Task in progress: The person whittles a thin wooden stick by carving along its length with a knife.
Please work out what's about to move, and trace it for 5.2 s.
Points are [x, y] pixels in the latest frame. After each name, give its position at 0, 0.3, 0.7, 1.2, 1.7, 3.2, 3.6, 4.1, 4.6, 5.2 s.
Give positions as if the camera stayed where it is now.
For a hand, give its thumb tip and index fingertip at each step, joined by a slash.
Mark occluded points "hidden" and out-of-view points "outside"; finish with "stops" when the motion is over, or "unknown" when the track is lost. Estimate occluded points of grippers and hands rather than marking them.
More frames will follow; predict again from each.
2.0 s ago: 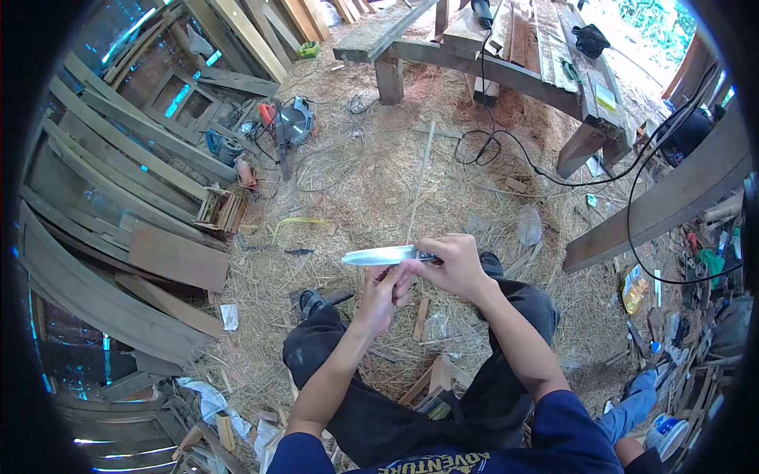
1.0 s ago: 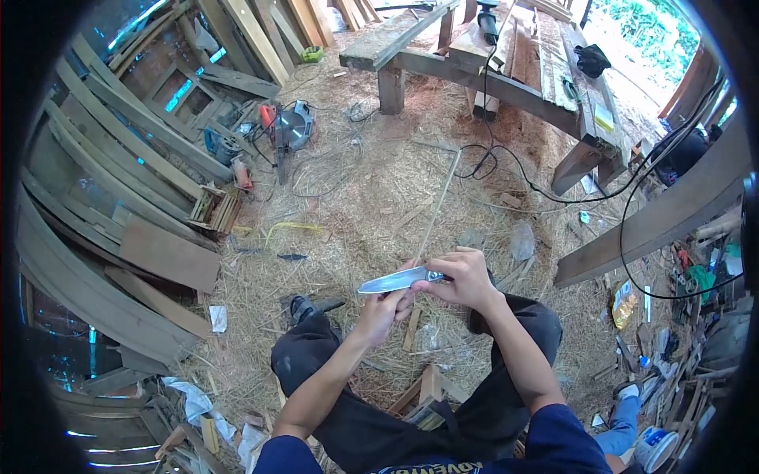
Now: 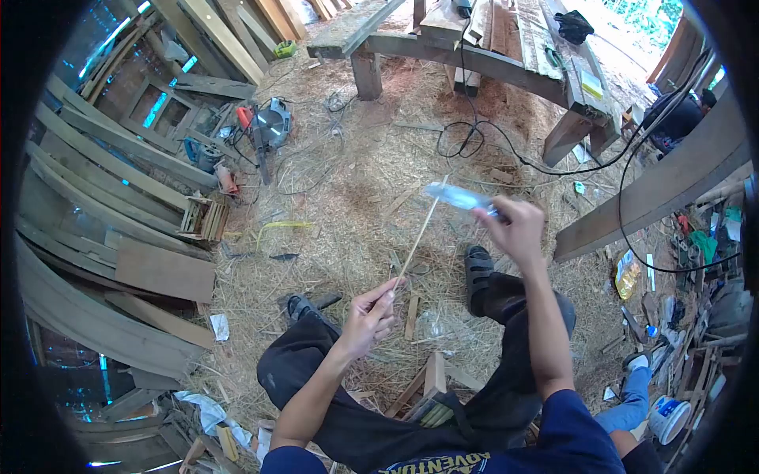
steel knife with dark handle: [468, 200] [382, 283] [413, 227] [380, 267] [470, 190] [419, 223] [413, 234] [416, 244] [379, 236] [377, 259]
thin wooden stick: [413, 252] [407, 244] [383, 250] [400, 225] [425, 251] [389, 240] [409, 258] [387, 256] [334, 210] [388, 223]
left hand: [393, 294]/[404, 279] [386, 289]/[395, 275] [372, 285]/[382, 269] [388, 270]/[388, 242] [407, 294]/[415, 271] [381, 281]/[387, 259] [394, 282]/[399, 265] [360, 259]/[353, 239] [356, 248]/[372, 248] [383, 265]/[381, 242]
right hand: [472, 215]/[488, 211] [400, 287]/[413, 274] [428, 235]/[444, 229] [395, 275]/[410, 261] [473, 206]/[489, 202] [430, 236]/[446, 234] [434, 249]/[432, 224] [423, 261]/[437, 263] [375, 263]/[381, 278] [397, 269]/[402, 256]

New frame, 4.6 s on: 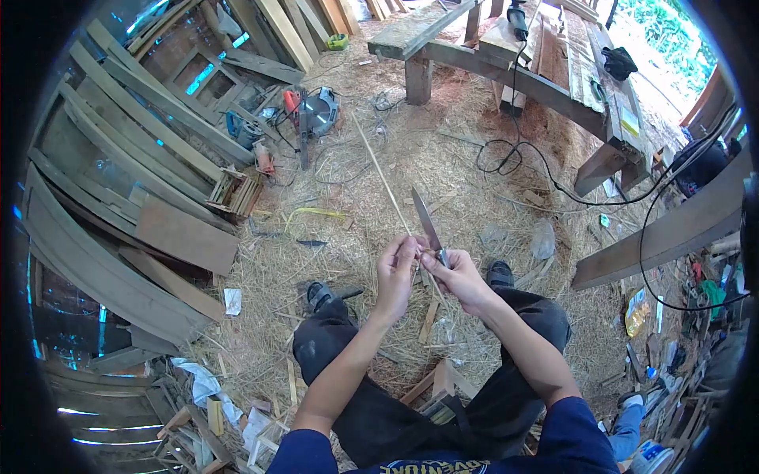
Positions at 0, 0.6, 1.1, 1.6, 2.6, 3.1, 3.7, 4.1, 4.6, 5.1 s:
steel knife with dark handle: [431, 231] [427, 251] [443, 265] [497, 214] [543, 184] [428, 254] [431, 270] [444, 268] [426, 271] [550, 188]
thin wooden stick: [393, 199] [439, 221] [468, 226] [457, 238] [441, 267] [428, 239] [444, 249] [447, 250] [443, 250] [427, 265]
left hand: [409, 238]/[422, 241] [429, 260]/[428, 238] [444, 272]/[451, 258] [435, 278]/[444, 263] [432, 289]/[443, 274] [422, 263]/[430, 256] [435, 267]/[440, 254] [435, 272]/[439, 263] [428, 272]/[427, 275] [413, 281]/[419, 273]
right hand: [423, 256]/[425, 272] [445, 264]/[450, 253] [459, 278]/[466, 257] [504, 229]/[515, 219] [545, 205]/[552, 207] [445, 267]/[453, 253] [448, 282]/[455, 265] [458, 279]/[469, 262] [441, 283]/[452, 266] [547, 208]/[555, 209]

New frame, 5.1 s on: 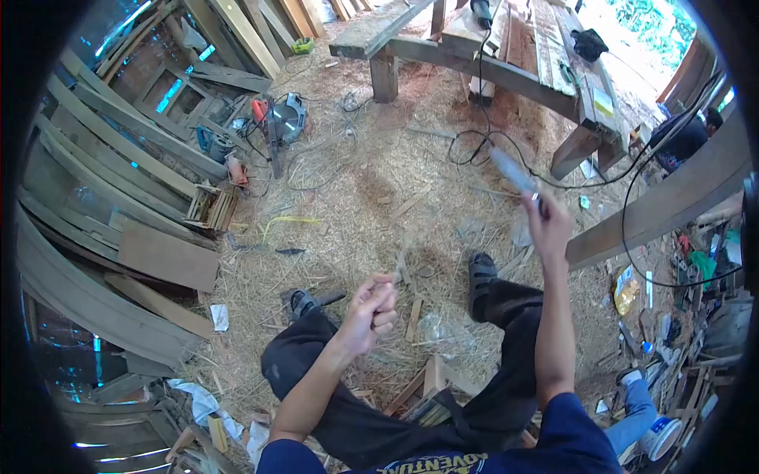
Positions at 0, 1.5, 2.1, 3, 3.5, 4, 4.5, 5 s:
steel knife with dark handle: [519, 178] [414, 271] [416, 256] [411, 266] [414, 275] [506, 181] [391, 267] [401, 270]
thin wooden stick: [397, 268] [418, 250] [400, 242] [408, 252] [426, 252] [405, 270] [403, 248] [415, 251]
left hand: [385, 285]/[390, 277] [402, 278]/[410, 261] [392, 272]/[396, 250] [406, 273]/[410, 252] [414, 281]/[415, 256] [400, 281]/[409, 259] [400, 268]/[401, 247] [406, 274]/[410, 254]
right hand: [519, 198]/[527, 198] [430, 281]/[439, 261] [429, 270]/[441, 258] [427, 278]/[439, 264] [430, 287]/[442, 266] [509, 200]/[518, 201] [409, 281]/[421, 262] [418, 283]/[427, 261]

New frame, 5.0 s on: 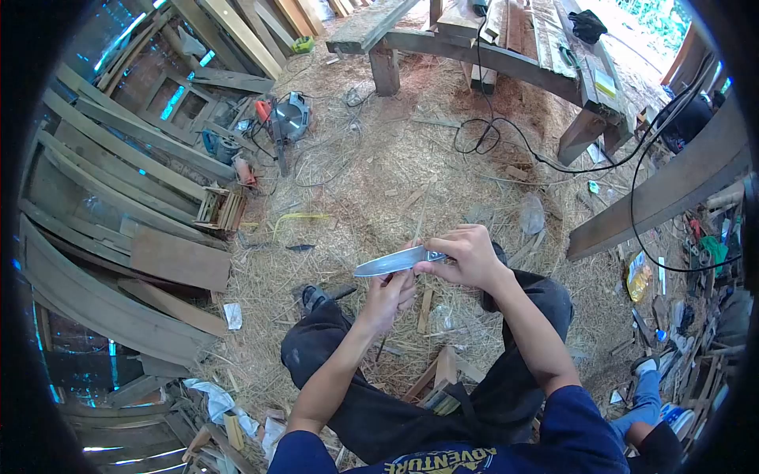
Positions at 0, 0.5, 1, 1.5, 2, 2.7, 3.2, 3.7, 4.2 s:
steel knife with dark handle: [402, 260] [469, 186] [408, 263] [510, 163] [402, 264] [422, 252] [431, 227] [483, 177] [450, 219]
thin wooden stick: [416, 239] [412, 254] [420, 241] [412, 253] [421, 235] [429, 232] [399, 245] [434, 258] [428, 251]
left hand: [408, 263]/[412, 243] [406, 274]/[414, 252] [410, 271]/[414, 248] [406, 269]/[412, 247] [411, 263]/[413, 239] [419, 259]/[424, 236] [395, 257]/[399, 234] [421, 276]/[434, 254] [413, 260]/[417, 254]
right hand: [420, 271]/[428, 249] [477, 203]/[488, 205] [425, 275]/[435, 253] [515, 185]/[524, 189] [421, 275]/[432, 257] [439, 259]/[450, 241] [445, 240]/[456, 228] [488, 193]/[495, 192] [463, 238]/[469, 225]

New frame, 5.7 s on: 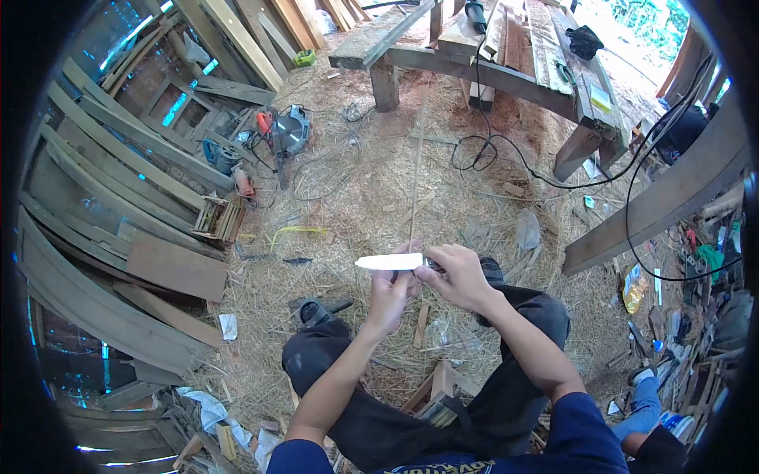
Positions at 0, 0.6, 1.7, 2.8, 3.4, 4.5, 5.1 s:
steel knife with dark handle: [402, 262] [420, 266] [455, 241] [452, 241] [418, 269] [489, 222] [454, 233]
thin wooden stick: [413, 213] [442, 207] [433, 245] [418, 261] [433, 246] [439, 270] [410, 257]
left hand: [413, 260]/[418, 248] [421, 271]/[424, 272] [424, 276]/[435, 264] [416, 267]/[424, 267] [423, 270]/[429, 255] [429, 283]/[438, 282] [404, 273]/[412, 267]
right hand: [420, 273]/[425, 256] [435, 277]/[443, 255] [466, 256]/[478, 243] [464, 254]/[477, 248] [433, 279]/[444, 259] [497, 237]/[512, 227] [465, 248]/[479, 244]

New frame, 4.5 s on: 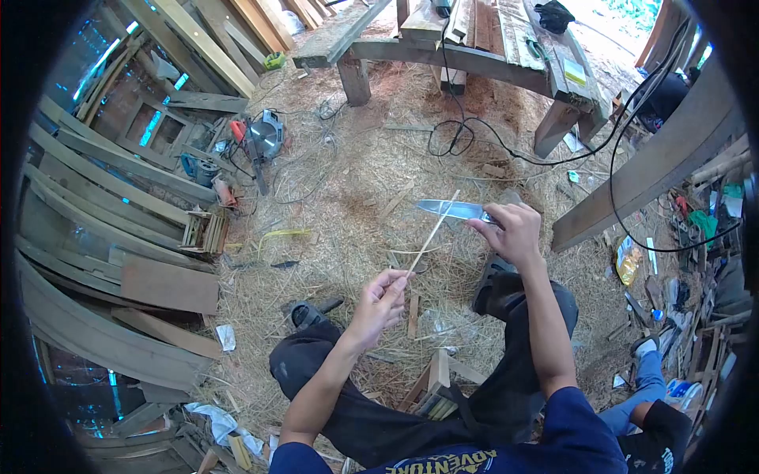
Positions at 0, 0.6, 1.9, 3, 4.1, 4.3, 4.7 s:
steel knife with dark handle: [461, 210] [425, 225] [435, 270] [416, 257] [478, 208] [415, 254] [411, 276]
thin wooden stick: [414, 263] [383, 253] [455, 235] [421, 244] [409, 250] [421, 235] [428, 244]
left hand: [404, 278]/[415, 276] [379, 270]/[386, 263] [450, 261]/[453, 264] [409, 282]/[415, 289] [397, 277]/[402, 258] [411, 269]/[415, 248] [415, 279]/[418, 253]
right hand: [471, 224]/[487, 212] [437, 239]/[453, 234] [450, 284]/[463, 267] [431, 269]/[444, 253] [484, 224]/[497, 227] [430, 268]/[440, 250] [428, 284]/[439, 264]

